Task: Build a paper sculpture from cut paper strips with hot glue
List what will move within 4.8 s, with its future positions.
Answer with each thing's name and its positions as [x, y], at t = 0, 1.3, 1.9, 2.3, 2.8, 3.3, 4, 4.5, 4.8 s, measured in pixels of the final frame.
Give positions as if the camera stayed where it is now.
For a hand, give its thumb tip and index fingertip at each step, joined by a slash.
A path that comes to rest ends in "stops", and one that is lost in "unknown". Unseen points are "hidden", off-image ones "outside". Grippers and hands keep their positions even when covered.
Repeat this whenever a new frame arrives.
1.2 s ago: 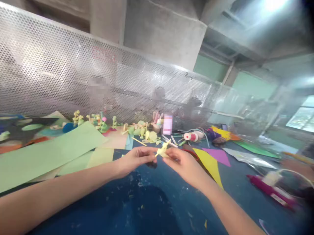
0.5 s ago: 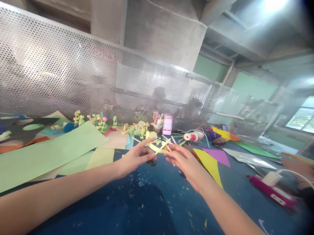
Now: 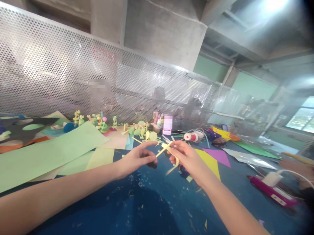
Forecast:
pale yellow paper strip sculpture: [164, 149] [163, 148] [162, 148] [163, 147] [165, 151] [157, 162] [170, 161] [171, 159] [169, 157]
left hand: [156, 157]/[158, 144] [158, 159]/[162, 149] [156, 158]/[162, 148] [157, 158]/[162, 149] [158, 160]/[163, 151] [161, 171]/[162, 151] [161, 167]/[160, 141] [162, 166]/[164, 159] [161, 163]/[163, 158]
right hand: [170, 148]/[169, 146] [166, 152]/[166, 152] [171, 162]/[174, 161] [173, 159]/[174, 160] [169, 166]/[161, 166] [162, 164]/[161, 166] [167, 147]/[167, 153] [169, 154]/[168, 155] [171, 156]/[170, 154]

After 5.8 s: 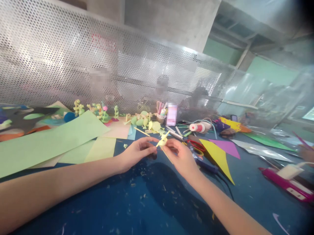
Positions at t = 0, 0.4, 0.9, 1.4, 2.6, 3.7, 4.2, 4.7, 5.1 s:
pale yellow paper strip sculpture: [162, 140] [161, 140] [160, 140] [161, 142] [164, 145] [162, 143] [160, 140] [157, 136] [156, 134]
left hand: [157, 147]/[159, 141] [156, 149]/[158, 140] [157, 149]/[159, 143] [157, 151]/[159, 143] [160, 155]/[163, 154] [158, 152]/[161, 151] [157, 149]/[159, 150] [156, 146]/[158, 148] [154, 144]/[155, 145]
right hand: [164, 146]/[162, 145] [165, 149]/[165, 150] [167, 151]/[165, 150] [165, 149]/[163, 150] [171, 142]/[166, 142] [171, 143]/[167, 143] [164, 150]/[163, 150] [168, 146]/[165, 147] [191, 142]/[191, 145]

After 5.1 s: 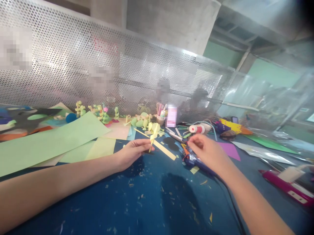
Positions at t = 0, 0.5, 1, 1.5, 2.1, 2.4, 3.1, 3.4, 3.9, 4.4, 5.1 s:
dark blue hot glue gun: [194, 161] [196, 161] [203, 148] [183, 152] [181, 150] [181, 151] [180, 152] [187, 154] [193, 159] hidden hidden
right hand: [189, 143]/[188, 146] [205, 168]/[199, 157] [199, 155]/[196, 157] [179, 160]/[178, 171] [177, 159]/[177, 170] [178, 158]/[180, 171] [177, 160]/[175, 165] [186, 164]/[186, 177] [185, 157]/[184, 151] [157, 148]/[156, 148] [157, 146]/[157, 144]

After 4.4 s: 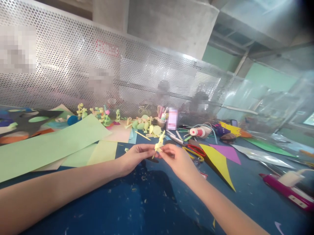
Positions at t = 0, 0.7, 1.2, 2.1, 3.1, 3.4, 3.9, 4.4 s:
pale yellow paper strip sculpture: [159, 144] [160, 143] [161, 144] [160, 145] [162, 166] [163, 173] [162, 169] [156, 157]
left hand: [157, 153]/[160, 152] [156, 152]/[160, 153] [156, 154]/[158, 151] [156, 154]/[155, 153] [159, 168]/[160, 164] [158, 170]/[162, 164] [159, 169]/[161, 156] [158, 162]/[158, 156]
right hand: [160, 152]/[159, 152] [160, 150]/[160, 148] [159, 149]/[158, 148] [169, 161]/[161, 160] [156, 168]/[161, 177] [163, 168]/[156, 168] [161, 161]/[155, 160] [161, 157]/[159, 157]

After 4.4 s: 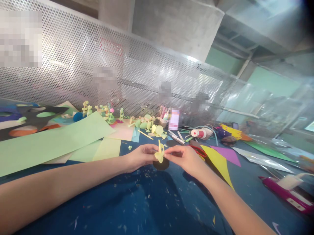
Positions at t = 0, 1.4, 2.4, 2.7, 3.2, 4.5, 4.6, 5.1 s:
pale yellow paper strip sculpture: [160, 155] [166, 143] [164, 141] stops
dark blue hot glue gun: [201, 179] [201, 179] [201, 179] [201, 179] [203, 169] [193, 164] stops
left hand: [162, 159]/[162, 153] [161, 152]/[162, 153] [165, 155]/[164, 154] [164, 154]/[162, 152] [164, 155]/[162, 153] stops
right hand: [165, 155]/[162, 155] [166, 152]/[166, 154] [166, 152]/[165, 153] [203, 170]/[209, 171] [205, 176]/[204, 170] [191, 175]/[192, 189] [191, 176]/[191, 189] [192, 174]/[188, 180]

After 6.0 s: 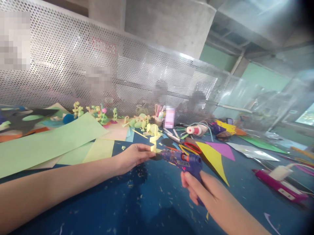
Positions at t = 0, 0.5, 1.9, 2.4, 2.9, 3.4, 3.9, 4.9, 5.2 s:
pale yellow paper strip sculpture: [155, 140] [156, 140] [162, 148] [164, 148] [159, 142] [153, 138] [152, 140] stops
dark blue hot glue gun: [184, 161] [208, 173] hidden [212, 176] stops
left hand: [156, 154]/[155, 153] [157, 153]/[156, 152] [161, 162]/[163, 158] [160, 160]/[163, 156] [156, 155]/[157, 150] [152, 151]/[152, 148] [146, 148]/[148, 145] [149, 152]/[149, 149] [148, 149]/[147, 149]
right hand: [185, 173]/[186, 189] [210, 176]/[215, 172] [165, 159]/[164, 160] [163, 159]/[162, 158] [160, 154]/[159, 150] [155, 151]/[156, 147] [150, 148]/[150, 147] stops

